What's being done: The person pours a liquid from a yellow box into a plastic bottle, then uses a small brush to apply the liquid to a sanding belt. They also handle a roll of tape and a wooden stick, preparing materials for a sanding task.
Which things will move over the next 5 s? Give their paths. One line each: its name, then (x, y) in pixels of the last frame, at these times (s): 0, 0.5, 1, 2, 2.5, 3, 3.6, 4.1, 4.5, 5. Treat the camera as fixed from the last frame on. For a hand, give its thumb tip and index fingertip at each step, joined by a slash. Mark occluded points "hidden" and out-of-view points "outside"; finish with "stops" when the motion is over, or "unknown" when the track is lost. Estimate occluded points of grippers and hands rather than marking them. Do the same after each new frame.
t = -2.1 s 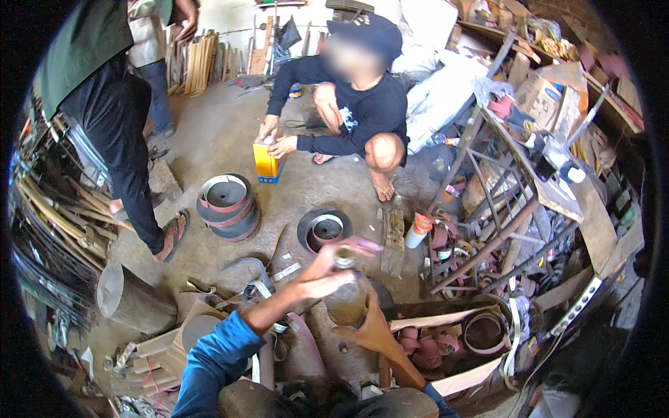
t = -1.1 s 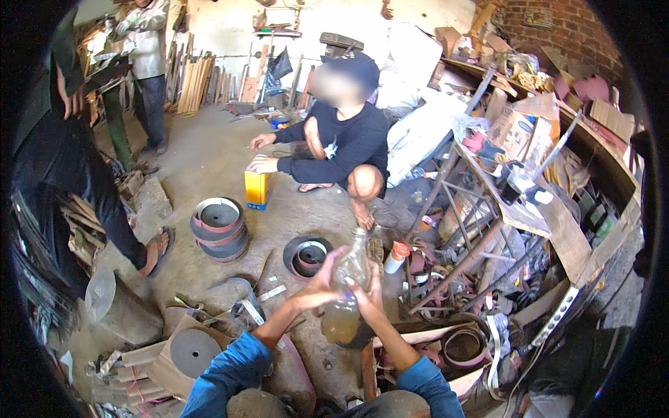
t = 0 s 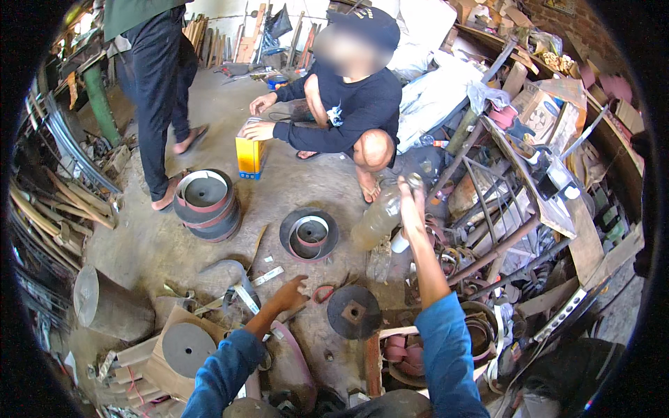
clear uncapped plastic bottle: (383, 214) (370, 220) (366, 227) stops
white cigarette: hidden hidden hidden hidden hidden hidden outside outside (455, 408) (419, 361)
left hand: (309, 299)/(306, 277) (291, 293)/(289, 285) (297, 294)/(295, 285) (270, 330)/(274, 315) (272, 336)/(270, 333) (257, 336)/(253, 332) (265, 269)/(267, 270) (331, 289)/(346, 285) (402, 354)/(420, 341) (424, 359)/(432, 349)
right hand: (403, 179)/(404, 180) (359, 212)/(383, 205) (360, 226)/(393, 211) outside (363, 304)/(373, 280) (340, 344)/(339, 328) (368, 416)/(363, 411) outside (454, 408)/(455, 406) (408, 377)/(411, 362)

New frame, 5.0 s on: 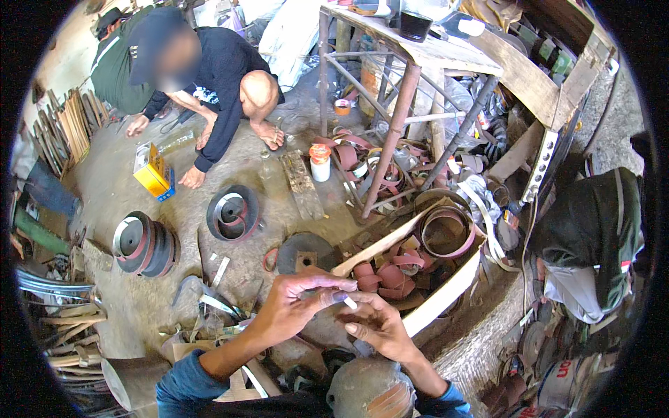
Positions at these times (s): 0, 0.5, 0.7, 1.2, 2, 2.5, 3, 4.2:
clear plastic bottle with blue cap: (176, 142) (176, 142) (176, 142) (176, 142) (176, 142) (176, 142) (176, 142) (202, 268)
white cigarette: (348, 302) (346, 291) (350, 292) (309, 290) (337, 303) (336, 314) (353, 316) (163, 318)
thin wooden brush stick: hidden hidden (115, 139) (115, 139) (115, 139) (115, 139) (115, 139) (200, 209)
left hand: (342, 302)/(349, 286) (345, 301)/(349, 282) (344, 310)/(348, 294) (308, 304)/(312, 294) (314, 319)/(322, 319) (328, 331)/(337, 325) (349, 333)/(354, 316) (170, 318)/(177, 317)
right hand: (346, 324)/(345, 304) (348, 316)/(335, 311) (343, 316)/(338, 318) (326, 318)/(324, 318) (576, 337)/(582, 337) (574, 328)/(581, 323) (550, 272)/(556, 260) (217, 253)/(220, 238)

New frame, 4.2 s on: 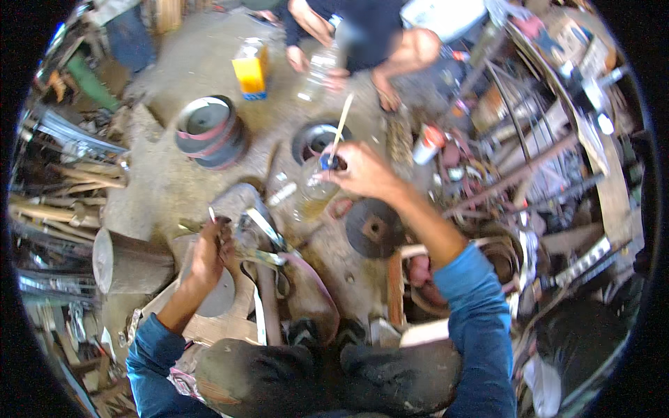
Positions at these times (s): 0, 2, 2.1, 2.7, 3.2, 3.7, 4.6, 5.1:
clear plastic bottle with blue cap: (317, 188) (388, 275) stops
white cigarette: (213, 217) (363, 196) (383, 163) (414, 167) (461, 176) (565, 275) hidden hidden
blue lighter: hidden hidden hidden hidden (516, 409) (499, 412) (562, 412) outside
thin wooden brush stick: (341, 127) (425, 277) stops
left hand: (220, 221)/(229, 222) (365, 205)/(363, 191) (385, 171)/(382, 159) (400, 140)/(400, 137) (468, 165)/(463, 160) (570, 267)/(560, 260) unknown
right hand: (324, 179)/(331, 165) (471, 353)/(476, 350) (470, 359)/(472, 359) (460, 399)/(450, 399) (490, 399)/(488, 402) outside/(499, 410) (565, 385)/(544, 397) (554, 395)/(529, 410)

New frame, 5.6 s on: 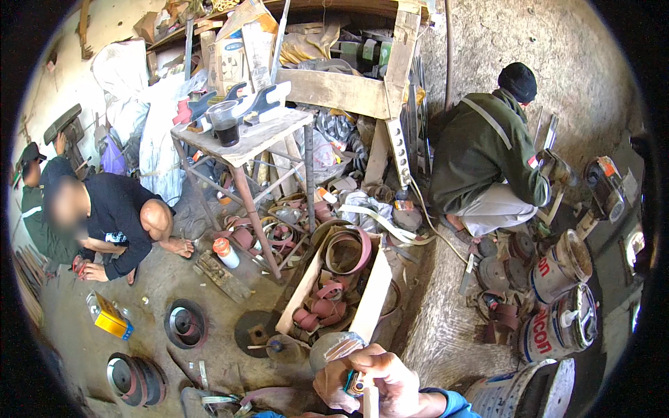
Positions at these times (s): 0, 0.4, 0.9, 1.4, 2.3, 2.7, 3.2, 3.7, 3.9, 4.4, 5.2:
white cigarette: (371, 401) (365, 401) (354, 392) (349, 385) (284, 385) (260, 382) (227, 319) (249, 317) (246, 320) (258, 313) (285, 319)
blue lighter: (354, 384) (348, 388) (344, 378) (342, 371) (454, 273) (489, 268) (519, 289) (542, 280) (542, 279) (543, 286) (612, 139)
left hand: outside outside outside outside outside outside (245, 340)/(225, 314) (263, 336)/(251, 309) (253, 337)/(245, 312) (259, 326)/(257, 306) (276, 329)/(282, 314)
right hand: (354, 349)/(339, 376) (351, 351)/(337, 381) (341, 347)/(330, 378) (351, 335)/(325, 373) (458, 256)/(457, 263) (497, 264)/(497, 263) (527, 278)/(527, 285) (540, 289)/(540, 287) (542, 290)/(543, 287) (553, 277)/(550, 280) (627, 116)/(618, 116)

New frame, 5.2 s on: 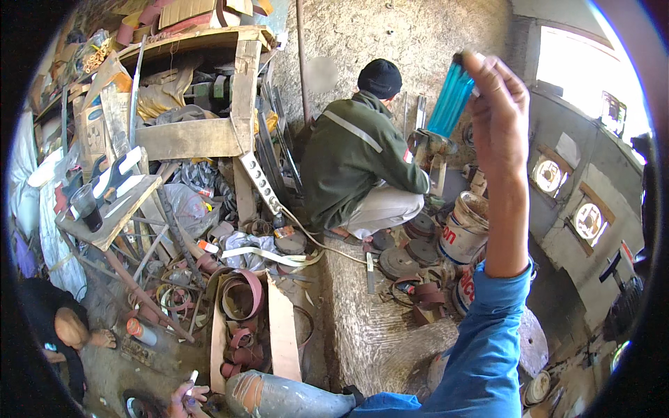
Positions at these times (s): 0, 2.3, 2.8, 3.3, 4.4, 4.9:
white cigarette: (191, 382) hidden hidden hidden outside outside
blue lighter: (452, 97) (509, 257) (506, 256) hidden hidden hidden
right hand: (470, 60)/(457, 67) (515, 253)/(518, 256) (512, 259)/(515, 257) (492, 234)/(498, 232) (198, 411)/(193, 406) (178, 406)/(177, 404)

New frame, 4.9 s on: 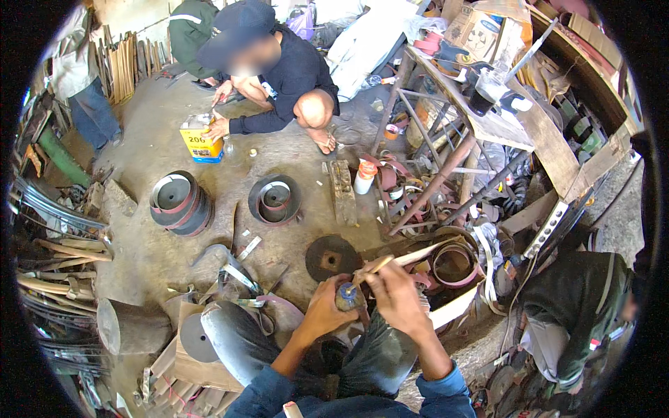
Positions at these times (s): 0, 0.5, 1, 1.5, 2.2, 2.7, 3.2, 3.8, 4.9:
clear plastic bottle with blue cap: (348, 298) (309, 327) (307, 330) (317, 332) (338, 315) (324, 313) (231, 238) (152, 260) (286, 336)
thin wooden brush stick: (371, 270) (574, 157) (499, 131) hidden hidden hidden hidden hidden hidden
left hand: (359, 311)/(344, 277) (321, 326)/(308, 310) (310, 326)/(306, 311) (329, 334)/(313, 317) (360, 327)/(324, 293) (351, 322)/(320, 285) (301, 243)/(317, 206) (279, 256)/(299, 222) (351, 303)/(349, 285)
right hand: (371, 278)/(371, 274) (602, 158)/(587, 153) (503, 130)/(500, 127) (365, 308)/(362, 278) (336, 281)/(357, 277) (328, 289)/(339, 268) (426, 297)/(414, 235) (449, 307)/(427, 298) (378, 306)/(374, 284)

